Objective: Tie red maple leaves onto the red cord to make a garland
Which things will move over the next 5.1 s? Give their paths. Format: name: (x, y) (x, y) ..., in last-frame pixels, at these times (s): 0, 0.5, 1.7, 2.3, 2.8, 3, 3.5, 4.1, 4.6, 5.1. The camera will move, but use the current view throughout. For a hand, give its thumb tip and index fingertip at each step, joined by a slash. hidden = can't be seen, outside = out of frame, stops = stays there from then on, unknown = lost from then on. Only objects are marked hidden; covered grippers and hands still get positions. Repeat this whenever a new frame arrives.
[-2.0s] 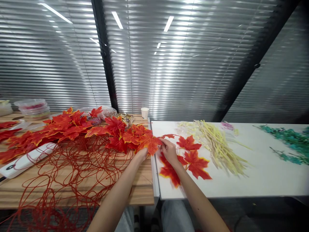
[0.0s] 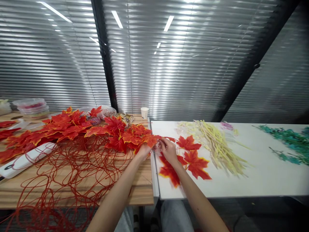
red maple leaf garland: (186, 160) (186, 160) (189, 163) (189, 163) (190, 163) (191, 164) (194, 167) (188, 163) (189, 164) (191, 165)
red maple leaf sprig: (155, 140) (155, 140) (164, 134) (170, 132) (167, 132) (166, 136) (164, 137) (158, 133) (158, 135) (160, 138)
left hand: (159, 141)/(156, 144) (158, 141)/(157, 145) (161, 142)/(160, 143) (162, 144)/(161, 147) (161, 141)/(159, 145) (160, 141)/(159, 144) (159, 142)/(157, 144) (152, 135)/(151, 138) (157, 138)/(156, 140) (161, 143)/(158, 145)
right hand: (161, 142)/(158, 141) (161, 142)/(158, 141) (169, 138)/(166, 138) (173, 136)/(171, 136) (171, 136)/(169, 136) (170, 138)/(169, 137) (169, 139)/(167, 137) (165, 140)/(163, 137) (160, 143)/(159, 143) (161, 144)/(160, 146)

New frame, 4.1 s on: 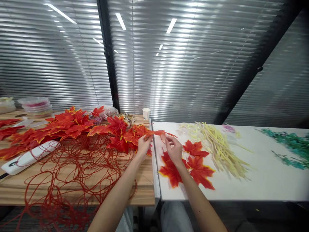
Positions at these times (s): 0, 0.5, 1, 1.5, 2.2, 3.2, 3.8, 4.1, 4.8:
red maple leaf garland: (189, 164) (190, 166) (193, 167) (196, 168) (200, 172) (198, 171) stops
red maple leaf sprig: (160, 134) (160, 136) (161, 138) (167, 139) (173, 136) (169, 135) stops
left hand: (154, 136)/(153, 139) (159, 139)/(157, 140) (162, 144)/(160, 145) (164, 143)/(162, 148) (165, 147)/(164, 149) (161, 142)/(159, 146) (161, 143)/(159, 148) stops
right hand: (167, 140)/(165, 138) (162, 144)/(160, 144) (163, 145)/(162, 147) (166, 141)/(165, 145) (176, 137)/(172, 139) (161, 145)/(157, 142) (162, 143)/(160, 145) (164, 141)/(162, 143) (171, 138)/(168, 138)

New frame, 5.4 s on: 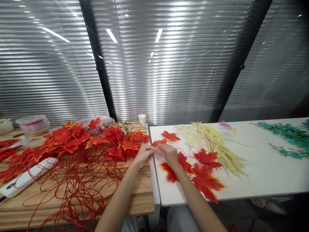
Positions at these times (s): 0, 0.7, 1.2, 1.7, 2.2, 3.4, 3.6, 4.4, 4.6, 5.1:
red maple leaf sprig: hidden (138, 140) (138, 140) (138, 140) (138, 140) (140, 140) (140, 140) (143, 134) (143, 129) (140, 134)
left hand: (158, 149)/(158, 153) (161, 156)/(161, 158) (159, 149)/(158, 151) (148, 139)/(149, 141) (132, 140)/(135, 143) (143, 147)/(146, 145) (144, 149)/(146, 150) (144, 137)/(141, 133) (141, 136)/(138, 133) (141, 137)/(139, 134)
right hand: (161, 147)/(158, 147) (176, 140)/(172, 143) (170, 141)/(167, 140) (162, 144)/(161, 144) (160, 147)/(158, 145) (162, 145)/(158, 144) (161, 146)/(158, 145) (159, 147)/(156, 146) stops

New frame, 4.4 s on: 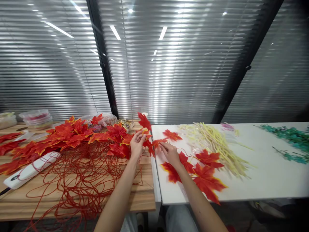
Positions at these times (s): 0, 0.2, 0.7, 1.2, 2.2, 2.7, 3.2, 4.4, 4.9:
red maple leaf sprig: (145, 131) (146, 127) (143, 131) (150, 133) (150, 137) (151, 139) (151, 141) stops
left hand: (146, 136)/(143, 131) (143, 134)/(140, 131) (143, 135)/(141, 132) (150, 138)/(148, 136) (150, 138)/(150, 137) stops
right hand: (161, 146)/(158, 144) (161, 146)/(158, 144) (162, 146)/(158, 146) (163, 145)/(159, 145) (166, 144)/(161, 143) (163, 148)/(160, 143) (165, 149)/(159, 141) stops

